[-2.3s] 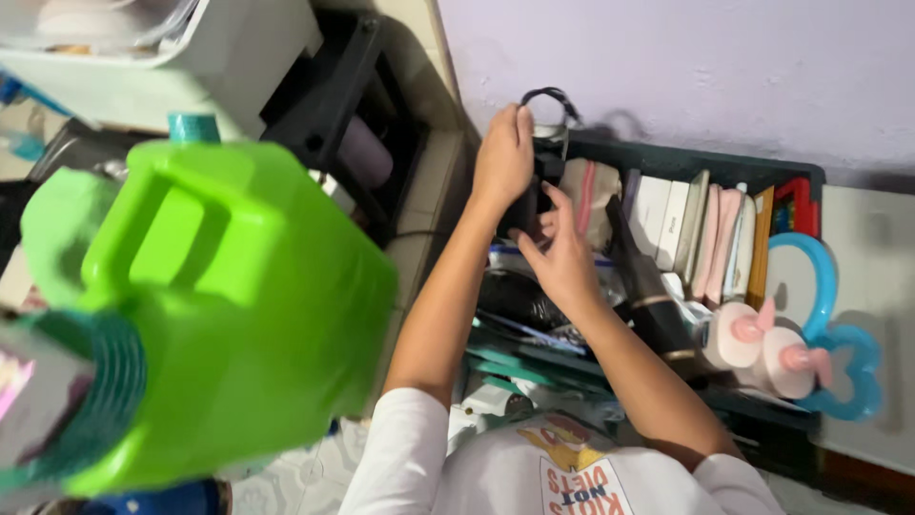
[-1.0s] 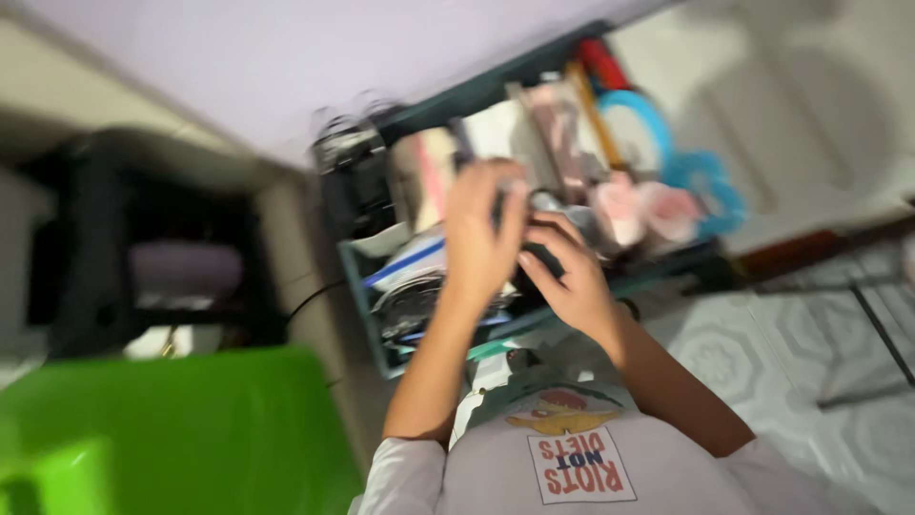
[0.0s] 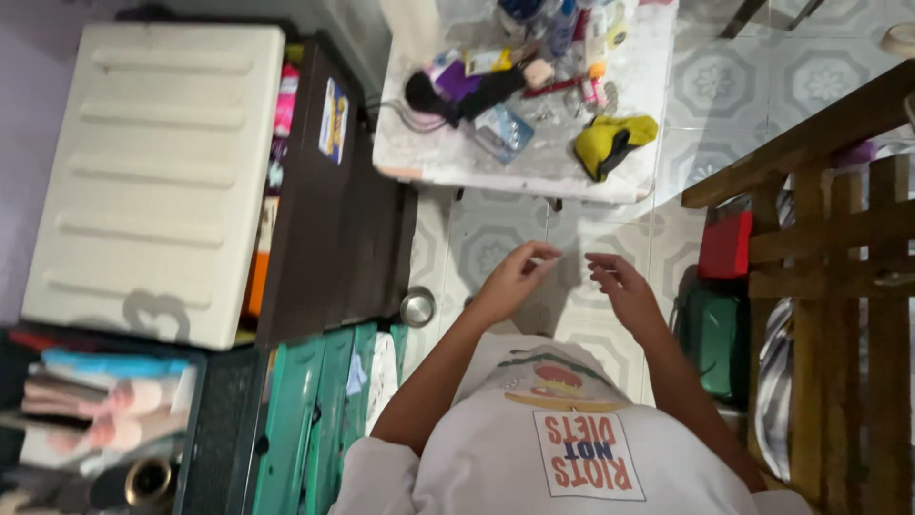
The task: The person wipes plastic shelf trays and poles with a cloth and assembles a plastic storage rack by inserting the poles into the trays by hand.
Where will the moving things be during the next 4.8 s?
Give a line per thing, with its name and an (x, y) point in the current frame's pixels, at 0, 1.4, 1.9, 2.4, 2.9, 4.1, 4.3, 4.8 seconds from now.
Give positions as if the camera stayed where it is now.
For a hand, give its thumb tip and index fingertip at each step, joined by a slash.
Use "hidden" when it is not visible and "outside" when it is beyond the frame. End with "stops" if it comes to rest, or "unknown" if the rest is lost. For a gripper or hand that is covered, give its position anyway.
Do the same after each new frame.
yellow and black cloth: (612, 145) (621, 57) (569, 75) (580, 74) stops
clear plastic cup: hidden (517, 7) (517, 7) (517, 7) (517, 7) (517, 7) (517, 7) (506, 26)
black power strip: (493, 90) (507, 55) (462, 82) (449, 105) stops
light blue razor pack: (500, 133) (500, 133) (500, 133) (500, 133) (490, 103) (512, 58) stops
dark blue sachet strip: hidden outside outside outside outside (564, 63) (551, 102) (556, 53)
bunch of cosmetic tubes and pencils: hidden outside outside outside outside outside outside (513, 6)
left hand: (550, 267)/(557, 255) (493, 94)/(491, 67) (470, 126)/(473, 106) (467, 160)/(469, 130) (474, 117)/(473, 98) (519, 31)/(495, 30) (527, 41)/outside (530, 43)/(491, 7)
right hand: (597, 271)/(588, 257) (615, 109)/(612, 96) (575, 145)/(564, 123) (520, 73)/(513, 45) (500, 130)/(504, 90) (564, 80)/(569, 68) (559, 124)/(562, 104) (554, 88)/(566, 51)

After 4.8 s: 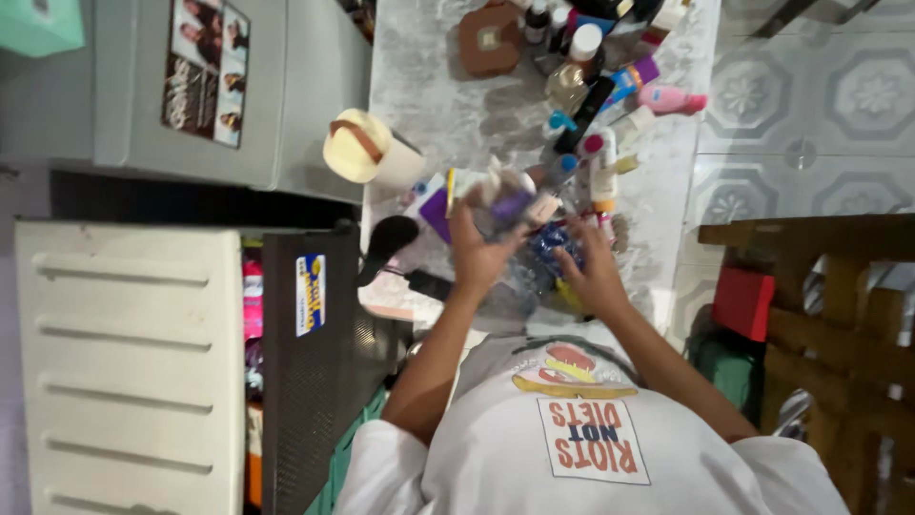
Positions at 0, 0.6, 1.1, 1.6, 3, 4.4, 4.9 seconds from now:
yellow and black cloth: (569, 296) (569, 296) (569, 296) (569, 296) (569, 296) (615, 296) (630, 308)
clear plastic cup: (496, 212) (537, 295) (527, 293) (479, 274) (505, 140) (525, 275) (573, 304)
bunch of cosmetic tubes and pencils: (503, 200) (541, 282) (567, 265) (562, 203) (533, 230) (520, 224) (520, 224)
left hand: (525, 228)/(478, 192) (548, 334)/(541, 284) (539, 333)/(535, 274) (491, 302)/(459, 249) (529, 163)/(547, 133) (498, 257)/(521, 252) (551, 300)/(545, 274)
right hand: (555, 261)/(568, 221) (521, 314)/(528, 259) (536, 274)/(561, 252) (547, 193)/(574, 178) (550, 244)/(549, 225) (638, 284)/(629, 280) (648, 280)/(620, 276)

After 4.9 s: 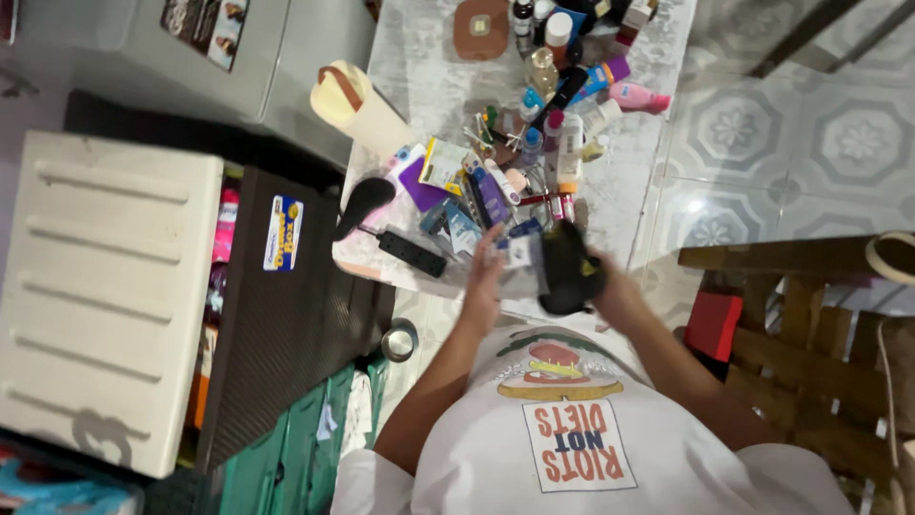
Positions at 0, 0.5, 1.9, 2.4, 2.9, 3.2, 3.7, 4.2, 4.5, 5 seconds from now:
yellow and black cloth: (569, 267) (573, 261) (589, 260) (603, 252) (578, 233) (567, 256) (564, 289) (568, 298) (543, 312) (562, 277)
clear plastic cup: (520, 265) (545, 269) (547, 279) (580, 281) (554, 280) (551, 305) (539, 325) (531, 315) (520, 319) (490, 284)
left hand: (499, 256)/(500, 236) (529, 242)/(545, 254) (535, 248)/(558, 267) (600, 299)/(569, 256) (580, 289)/(534, 255) (575, 330)/(545, 278) (556, 346)/(529, 295) (541, 332)/(509, 287) (508, 294)/(535, 296) (452, 282)/(486, 265)
right hand: (595, 253)/(572, 249) (579, 288)/(576, 279) (579, 296)/(570, 268) (594, 242)/(584, 258) (568, 268)/(560, 233) (551, 247)/(548, 252) (552, 265)/(551, 279) (554, 286)/(549, 297) (535, 314)/(543, 315) (564, 313)/(549, 284)

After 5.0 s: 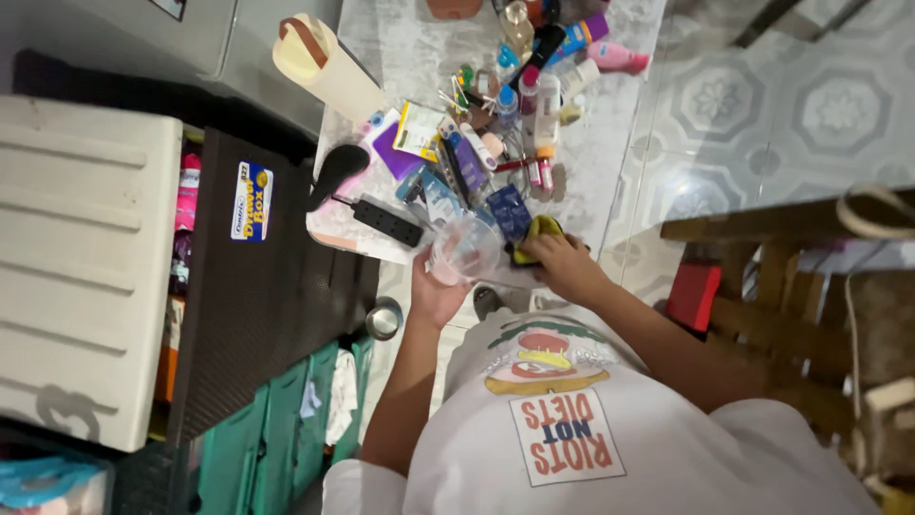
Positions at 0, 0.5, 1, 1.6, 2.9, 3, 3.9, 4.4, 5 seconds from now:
yellow and black cloth: (536, 239) (564, 244) stops
clear plastic cup: (465, 249) (495, 252) (521, 250) (515, 273) (529, 241) (542, 234) (590, 144) (586, 151) (586, 151)
several coins: (558, 182) (553, 184) (555, 187) (522, 264) (532, 242) (551, 229) (587, 139) (592, 146) (592, 146)
left hand: (426, 247)/(461, 230) (458, 255)/(487, 233) (486, 254)/(507, 237) (499, 259)/(517, 240) (497, 248)/(523, 226) (507, 242)/(533, 221) (521, 252)/(527, 237) stops
right hand: (540, 277)/(524, 248) (554, 197)/(560, 168) (553, 192)/(566, 178) (557, 203)/(544, 196) (562, 209)/(554, 200) (573, 209)/(558, 205) (595, 168)/(584, 155) (555, 213)/(550, 194) (567, 209)/(548, 198)

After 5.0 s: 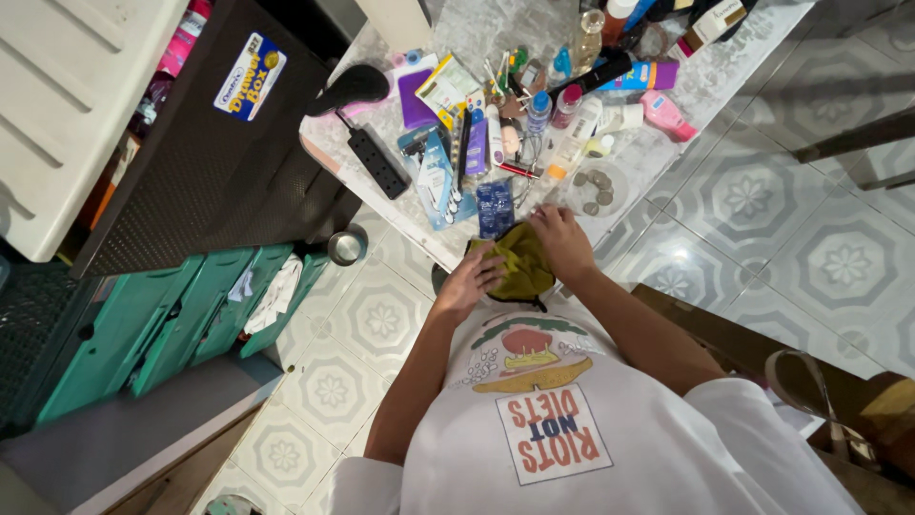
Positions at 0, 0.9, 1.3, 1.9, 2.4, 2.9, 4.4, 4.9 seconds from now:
yellow and black cloth: (520, 265) (520, 265) (505, 251) (497, 243) stops
left hand: (477, 255)/(490, 242) (452, 264)/(466, 251) (414, 270)/(428, 258) (269, 392)/(281, 373) (275, 500)/(282, 480) outside outside outside
right hand: (545, 236)/(533, 217) (574, 206)/(569, 200) (481, 297)/(478, 276) (288, 379)/(285, 372) (221, 485)/(218, 476) outside outside outside

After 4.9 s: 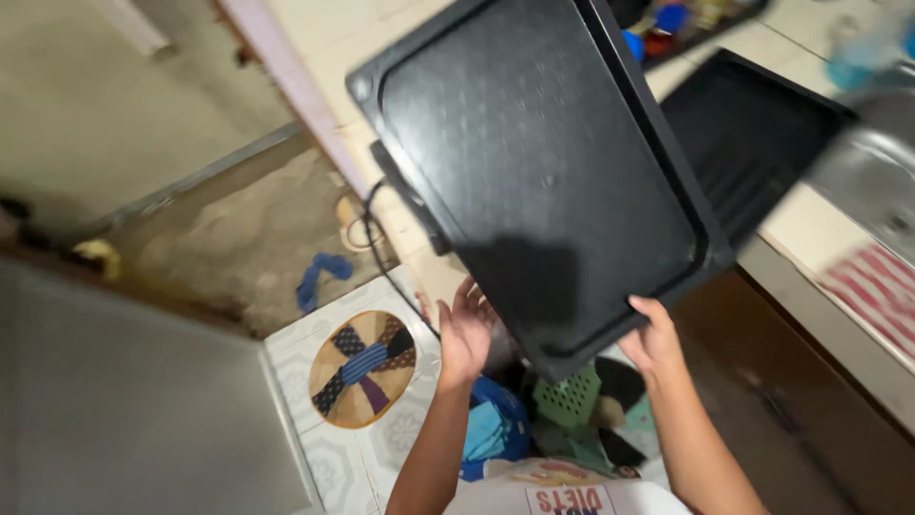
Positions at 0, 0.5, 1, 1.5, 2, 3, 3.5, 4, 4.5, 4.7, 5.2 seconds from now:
black plastic shelf tray: (540, 169) (888, 421) outside outside hidden hidden hidden hidden hidden hidden hidden
left hand: (446, 301)/(479, 279) (758, 492)/(766, 456) outside outside unknown
right hand: (638, 303)/(616, 280) outside outside outside unknown

